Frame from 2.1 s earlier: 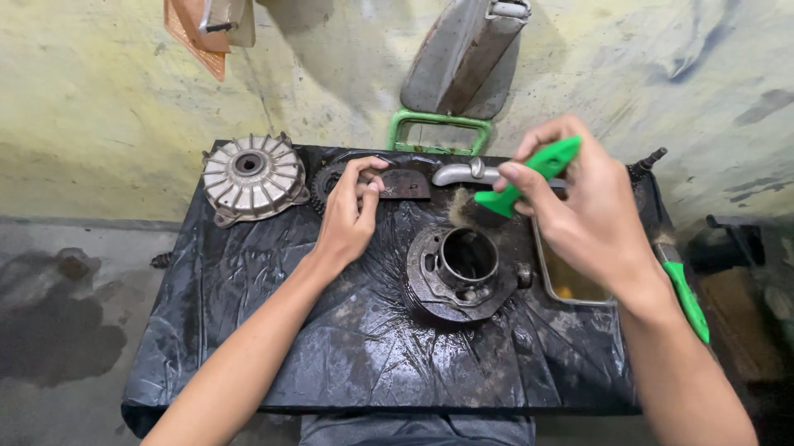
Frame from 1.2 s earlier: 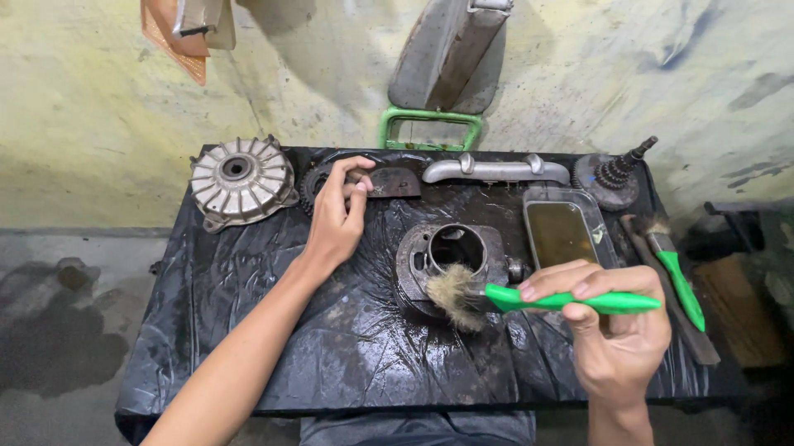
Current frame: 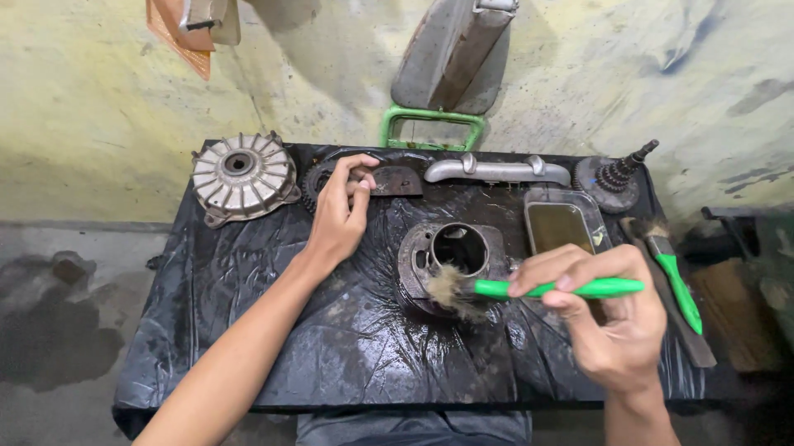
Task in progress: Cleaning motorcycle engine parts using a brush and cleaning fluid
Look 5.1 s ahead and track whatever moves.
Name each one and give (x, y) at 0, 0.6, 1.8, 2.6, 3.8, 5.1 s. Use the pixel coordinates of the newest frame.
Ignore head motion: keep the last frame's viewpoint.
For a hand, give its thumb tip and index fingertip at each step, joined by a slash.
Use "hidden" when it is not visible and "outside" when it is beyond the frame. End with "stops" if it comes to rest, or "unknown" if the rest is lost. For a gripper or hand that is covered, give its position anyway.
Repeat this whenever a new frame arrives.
green-handled paintbrush: (531, 289) (534, 305) (503, 196) (578, 297) (556, 256) (559, 303)
right hand: (551, 293)/(570, 287) (548, 313)/(566, 308) (521, 178)/(538, 178) (625, 287)/(641, 292) (598, 258)/(610, 260) (593, 277)/(615, 281)

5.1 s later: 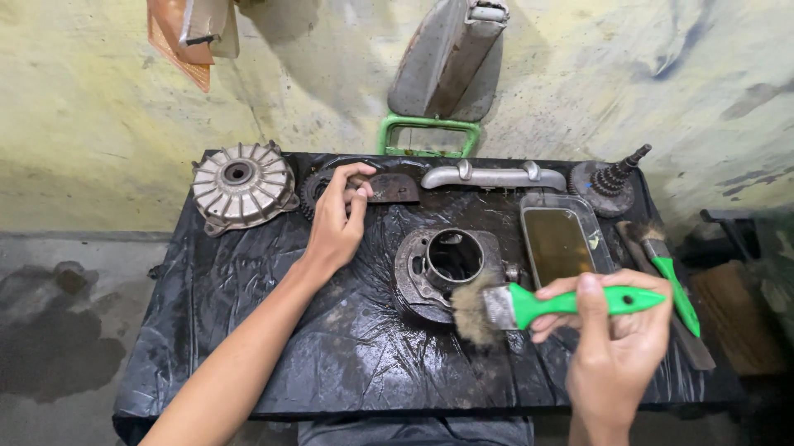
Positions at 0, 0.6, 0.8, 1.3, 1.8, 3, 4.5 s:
green-handled paintbrush: (553, 305) (589, 263) (570, 290) (562, 205) (564, 290) (558, 309) (586, 261)
right hand: (587, 279)/(608, 283) (634, 239)/(650, 249) (612, 262)/(626, 272) (591, 170)/(600, 172) (590, 279)/(599, 275) (591, 310)/(601, 294) (609, 254)/(627, 260)

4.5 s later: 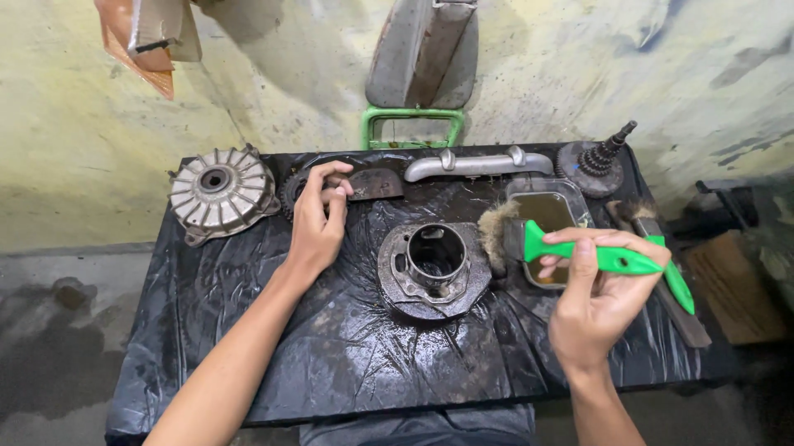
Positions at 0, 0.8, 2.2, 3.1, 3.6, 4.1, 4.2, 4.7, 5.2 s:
green-handled paintbrush: (566, 249) (543, 232) (520, 197) (552, 262) (507, 187) (553, 298) (542, 312) (547, 296) (531, 309)
right hand: (589, 240)/(608, 246) (562, 210)/(568, 207) (529, 166)/(533, 161) (570, 230)/(576, 226) (504, 154)/(507, 149) (574, 283)/(596, 285) (571, 300)/(596, 295) (578, 280)/(596, 276) (558, 297)/(572, 292)

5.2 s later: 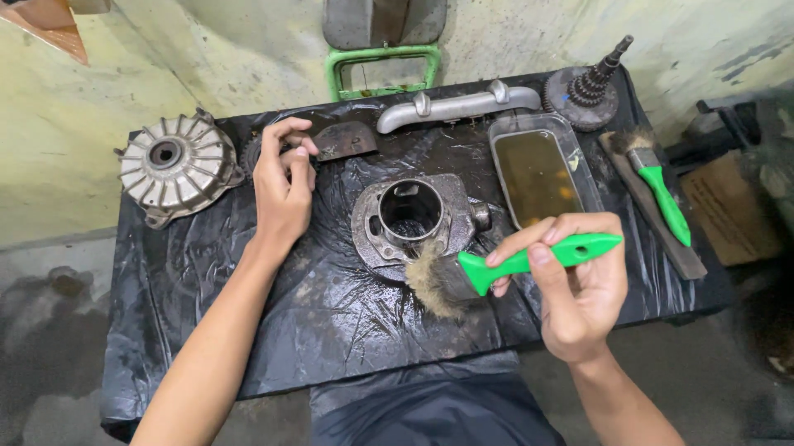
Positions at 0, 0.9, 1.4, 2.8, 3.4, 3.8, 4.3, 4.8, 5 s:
green-handled paintbrush: (511, 264) (506, 276) (482, 277) (491, 268) (507, 274) (514, 273) (471, 288) (490, 297) (456, 315)
right hand: (540, 248)/(556, 241) (539, 261)/(556, 250) (514, 262)/(529, 250) (519, 251)/(538, 243) (535, 256)/(558, 248) (544, 256)/(567, 251) (492, 288)/(511, 274) (511, 291)/(531, 286) (470, 315)/(492, 314)

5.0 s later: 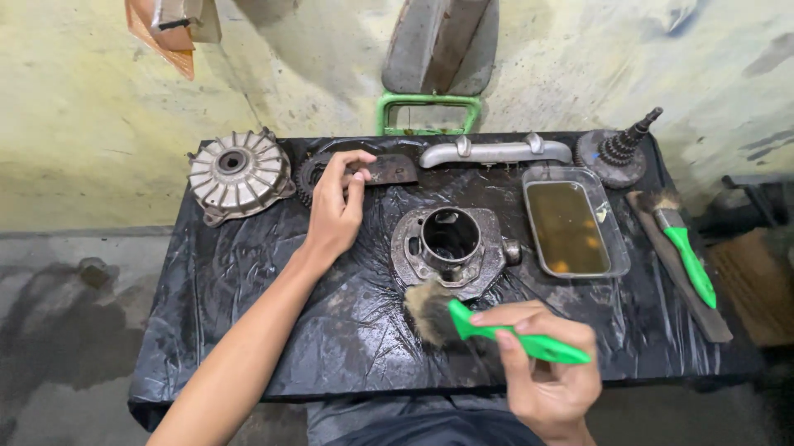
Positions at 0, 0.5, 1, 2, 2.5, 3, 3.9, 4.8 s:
green-handled paintbrush: (491, 331) (548, 319) (509, 323) (530, 334) (584, 304) (591, 302) (575, 321) (490, 336)
right hand: (505, 332)/(527, 332) (569, 307)/(592, 312) (522, 316)/(550, 315) (533, 342)/(536, 339) (593, 306)/(611, 305) (604, 305)/(622, 305) (594, 321)/(605, 318) (491, 351)/(497, 346)

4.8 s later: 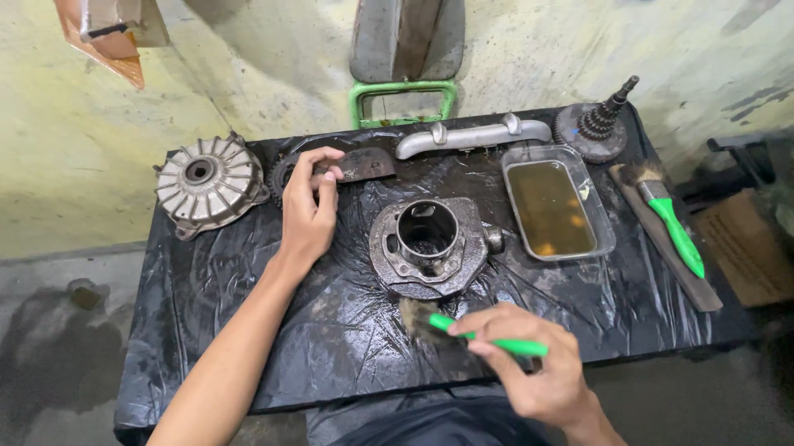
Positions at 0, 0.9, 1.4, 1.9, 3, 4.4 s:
green-handled paintbrush: (470, 332) (486, 322) (508, 332) (554, 315) (578, 220) (559, 231)
right hand: (472, 347)/(478, 341) (494, 332)/(501, 328) (529, 348)/(508, 360) (561, 336)/(560, 334) (611, 202)/(633, 214) (584, 214)/(616, 224)

